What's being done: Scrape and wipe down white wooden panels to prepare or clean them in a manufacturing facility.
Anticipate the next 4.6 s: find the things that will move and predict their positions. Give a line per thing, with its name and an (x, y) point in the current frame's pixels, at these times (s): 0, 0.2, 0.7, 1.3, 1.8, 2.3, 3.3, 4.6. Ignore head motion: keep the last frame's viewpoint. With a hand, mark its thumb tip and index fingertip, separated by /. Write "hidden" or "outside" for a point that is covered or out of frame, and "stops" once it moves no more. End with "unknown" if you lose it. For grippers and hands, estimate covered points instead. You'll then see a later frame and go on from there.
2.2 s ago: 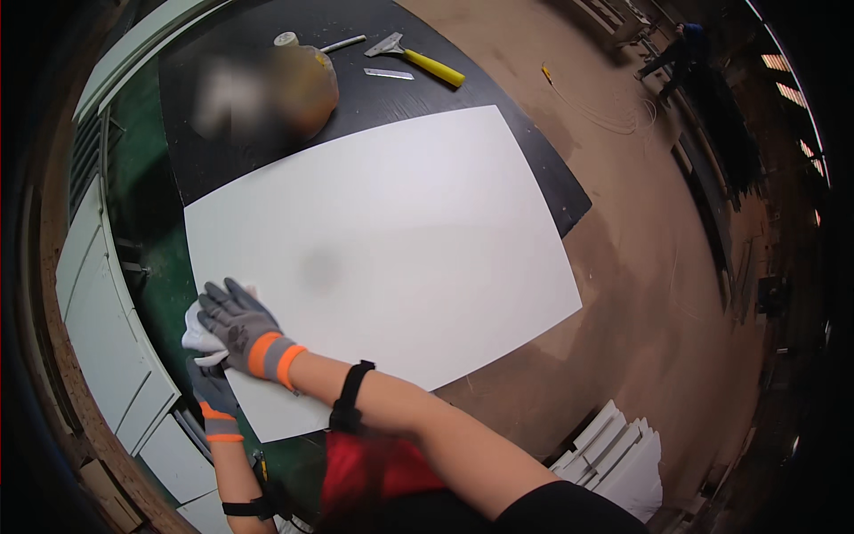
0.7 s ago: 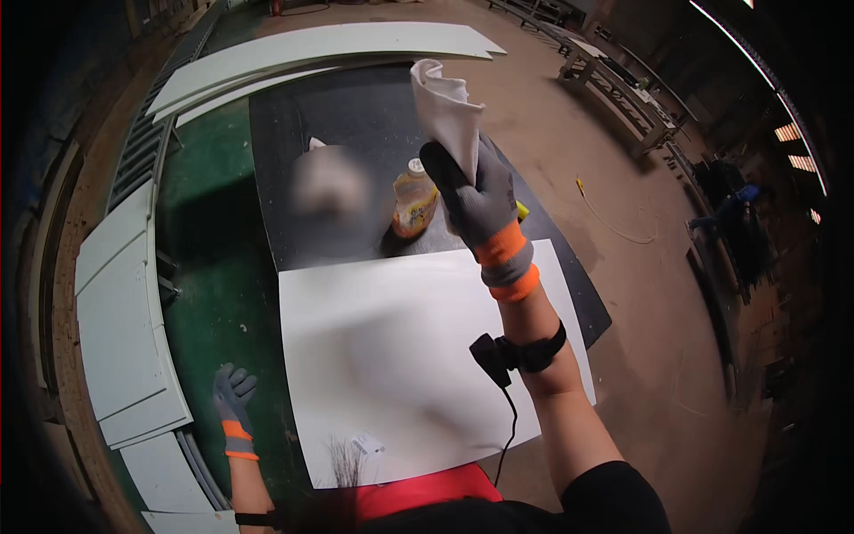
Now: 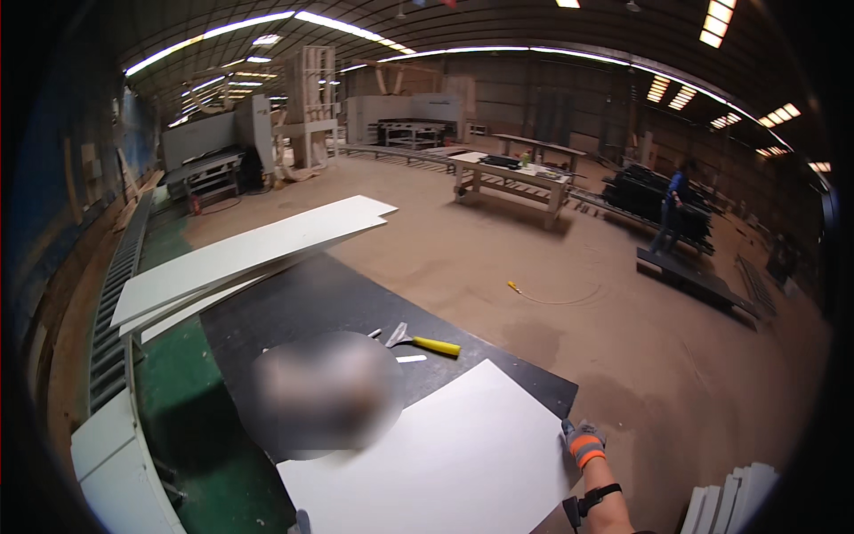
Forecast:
plain white panel with label: (434, 474) (452, 458) (525, 499) outside hidden hidden hidden hidden
white cloth: (383, 369) (394, 377) (418, 394) stops
left hand: (301, 481)/(287, 481) (333, 430)/(319, 425) (504, 415)/(487, 400) (674, 470)/(663, 456) unknown
right hand: (565, 423)/(583, 424) (569, 419)/(578, 433) (641, 512)/(619, 528) unknown

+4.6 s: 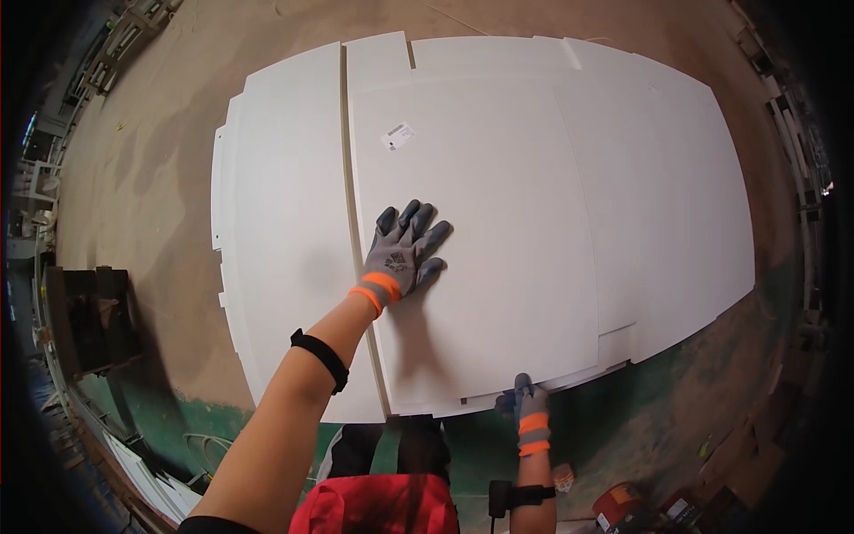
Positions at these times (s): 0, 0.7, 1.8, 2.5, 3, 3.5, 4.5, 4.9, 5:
plain white panel with label: (474, 234) (473, 231) (457, 221) (457, 221) (457, 221) (457, 221) hidden hidden hidden
white panel with two round holes: outside outside outside outside outside outside outside (242, 519) (236, 511)
right hand: (521, 380)/(512, 388) (515, 381)/(505, 387) (495, 393)/(482, 405) (382, 485)/(382, 482) (212, 460)/(216, 455) (223, 386)/(229, 382) (141, 435)/(144, 429) (175, 487)/(176, 482) (174, 482)/(175, 475)

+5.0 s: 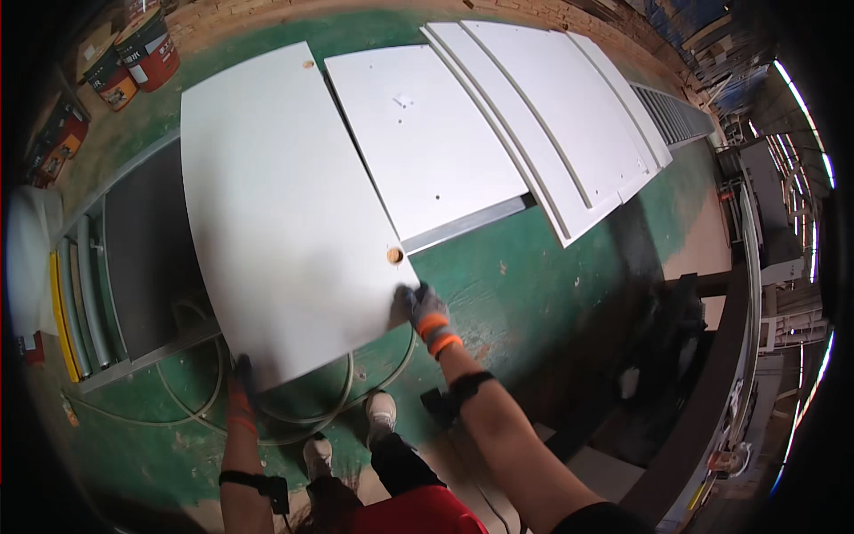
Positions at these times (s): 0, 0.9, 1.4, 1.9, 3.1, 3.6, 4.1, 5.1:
white panel with two round holes: (287, 220) (301, 262) outside hidden (625, 517) (622, 522) (623, 511) (623, 511)
yellow-handled scraper: (696, 480) (696, 480) (696, 480) (696, 480) (696, 480) (696, 480) (701, 472) outside
beige rag: (729, 396) (729, 396) (729, 396) (729, 396) (729, 396) (729, 396) (729, 396) (723, 371)
left hand: (240, 356)/(248, 351) (202, 324)/(232, 319) (379, 327)/(432, 347) (593, 512)/(588, 517) (602, 533)/(606, 533) outside (718, 415)/(712, 416) (714, 357)/(714, 349)
right hand: (409, 287)/(419, 286) (426, 300)/(437, 315) unknown

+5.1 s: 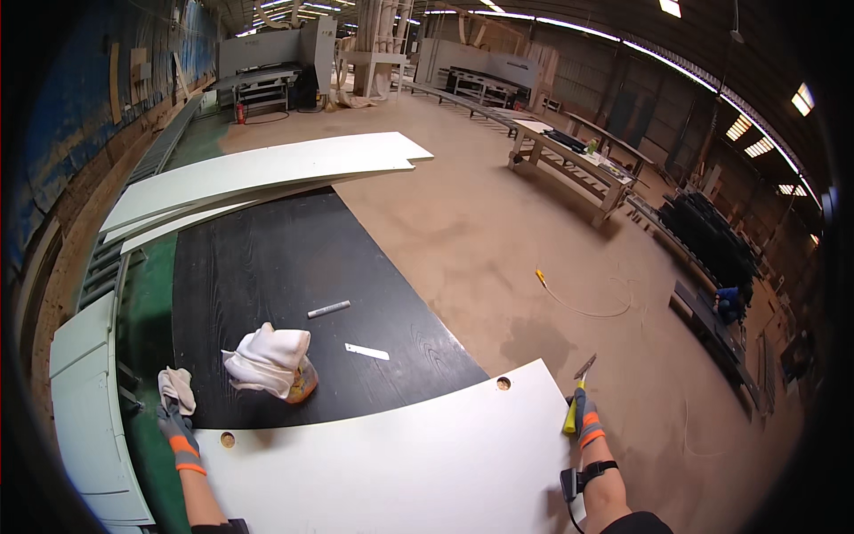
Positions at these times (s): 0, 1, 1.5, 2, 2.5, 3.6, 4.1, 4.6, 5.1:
yellow-handled scraper: (578, 396) (621, 412) (656, 452) (587, 483) (583, 474) (537, 409) (580, 452) (545, 414) (504, 366)
beige rag: (176, 388) (421, 481) (607, 489) (386, 420) (385, 419) (396, 421) stops
left hand: (169, 405)/(164, 401) (389, 510)/(357, 478) (586, 508)/(591, 495) (380, 401)/(368, 385) (378, 400)/(360, 384) (390, 403)/(369, 386) (390, 406)/(370, 387) stops
right hand: (565, 383)/(560, 393) (621, 410)/(609, 407) (658, 446)/(657, 435) (594, 497)/(591, 474) (592, 484)/(583, 466) (555, 415)/(536, 403) (584, 459)/(574, 442) (548, 420)/(540, 407) (508, 369)/(506, 364)

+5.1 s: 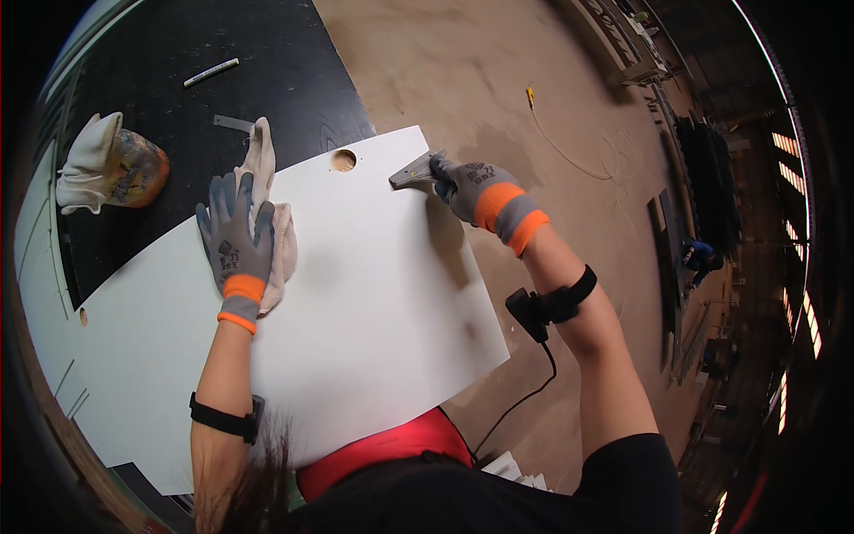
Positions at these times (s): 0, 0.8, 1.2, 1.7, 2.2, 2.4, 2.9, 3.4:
yellow-handled scraper: (443, 178) (452, 147) (427, 150) (389, 158) (273, 190) (216, 215) (126, 270) (82, 309)
beige rag: (271, 224) (270, 220) (269, 220) (252, 223) (325, 286) (327, 279) (188, 336) (153, 332)
left hand: (271, 205)/(245, 176) (262, 206)/(243, 178) (260, 208)/(241, 180) (268, 209)/(222, 183) (349, 361)/(336, 322) (347, 355)/(334, 314) (188, 330)/(170, 299) (137, 315)/(126, 287)
right hand: (445, 184)/(446, 176) (470, 147)/(446, 146) (447, 147)/(421, 148) (412, 155)/(389, 160) (289, 187)/(281, 191) (226, 216)/(223, 218) (131, 267)/(123, 268) (85, 311)/(87, 307)

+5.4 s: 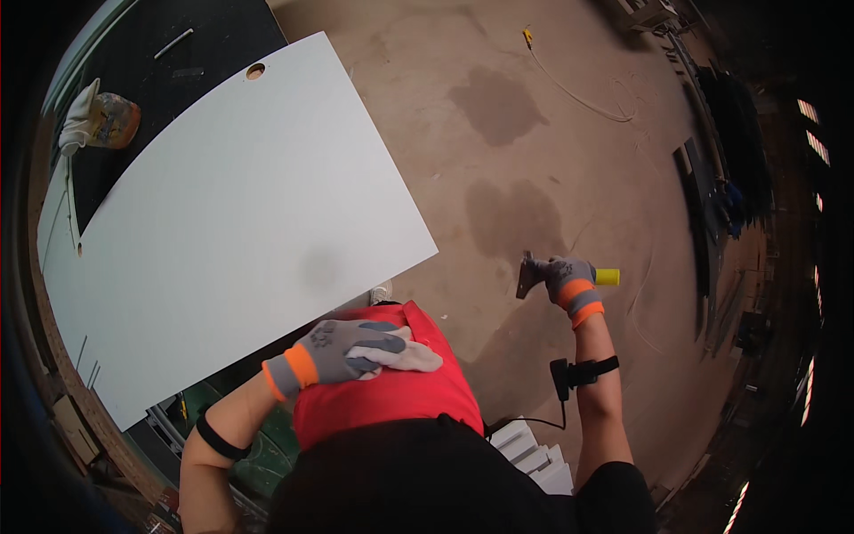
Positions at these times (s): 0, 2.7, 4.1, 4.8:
yellow-handled scraper: (558, 275) (299, 281) (139, 385) (126, 389)
beige rag: (403, 352) (365, 365) (208, 374) (136, 419)
left hand: (380, 378)/(400, 349) (374, 394)/(371, 363) (196, 358)/(179, 342) (139, 423)/(128, 415)
right hand: (539, 266)/(531, 249) (304, 289)/(289, 303) (139, 387)/(138, 389) (134, 398)/(118, 382)

